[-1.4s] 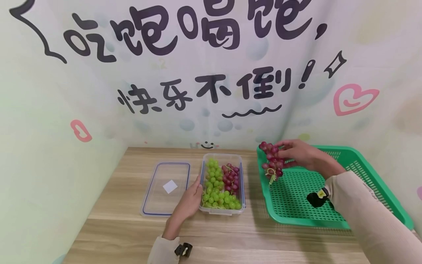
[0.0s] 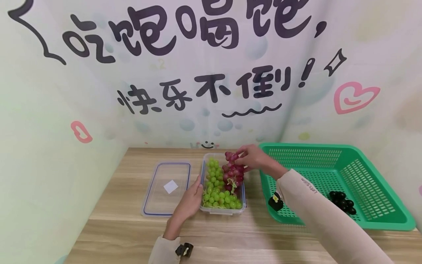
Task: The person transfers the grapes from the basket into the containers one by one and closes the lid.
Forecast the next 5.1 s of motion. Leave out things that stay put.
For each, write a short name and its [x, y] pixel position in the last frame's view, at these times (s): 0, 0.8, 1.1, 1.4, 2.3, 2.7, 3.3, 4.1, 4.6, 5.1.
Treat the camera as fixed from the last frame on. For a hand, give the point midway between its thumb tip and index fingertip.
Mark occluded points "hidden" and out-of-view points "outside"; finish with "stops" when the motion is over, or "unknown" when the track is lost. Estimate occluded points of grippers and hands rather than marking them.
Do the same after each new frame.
black grape bunch: [342, 202] [342, 202] [342, 202] [342, 202] [342, 202] [342, 202] [331, 195] [319, 187] [302, 169] [289, 160]
right hand: [234, 159] [238, 159] [248, 154] [261, 152] [299, 171] unknown

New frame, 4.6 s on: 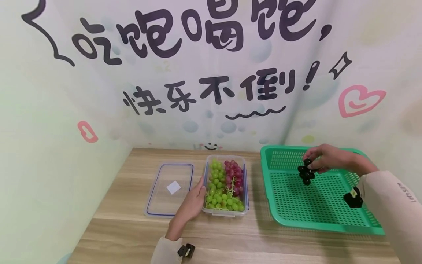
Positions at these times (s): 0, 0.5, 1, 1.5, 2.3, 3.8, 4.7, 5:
black grape bunch: [306, 172] [292, 162] [276, 160] [253, 163] [222, 174] [212, 179] [208, 176] [213, 178]
left hand: [203, 180] [203, 180] [203, 180] [203, 180] [203, 180] [203, 180] [184, 176] [170, 175]
right hand: [304, 164] [293, 155] [277, 153] [255, 156] [222, 166] [209, 175] [203, 177] [183, 184]

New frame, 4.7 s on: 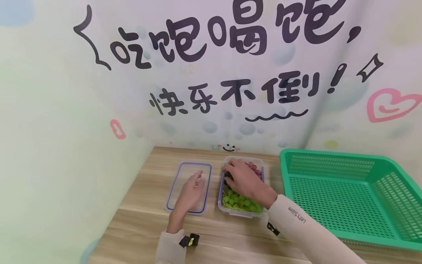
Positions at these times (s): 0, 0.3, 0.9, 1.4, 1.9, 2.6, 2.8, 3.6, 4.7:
clear lid with blue rim: [190, 186] [190, 186] [190, 186] [189, 189] [185, 184] [197, 160] [204, 153] [231, 137] [243, 141]
left hand: [203, 174] [190, 173] [172, 175] [171, 184] [167, 175] [175, 150] [182, 143] [206, 132] [219, 143]
right hand: [221, 177] [203, 182] [205, 184] [204, 188] [205, 184] [217, 157] [223, 152] [250, 141] [263, 147]

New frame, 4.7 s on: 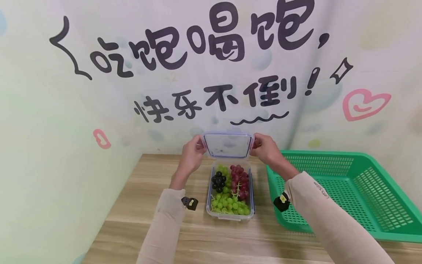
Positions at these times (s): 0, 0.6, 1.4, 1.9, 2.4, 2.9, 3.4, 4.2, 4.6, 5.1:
clear lid with blue rim: [228, 145] [229, 153] [231, 168] [231, 175] [230, 181] [230, 184] stops
left hand: [205, 148] [208, 156] [212, 166] [213, 173] [212, 178] [212, 181] [213, 172] [214, 175] [213, 174] [206, 175]
right hand: [248, 149] [251, 158] [251, 166] [246, 165] [243, 169] [242, 175] [247, 175] [248, 177] [249, 178] [252, 180]

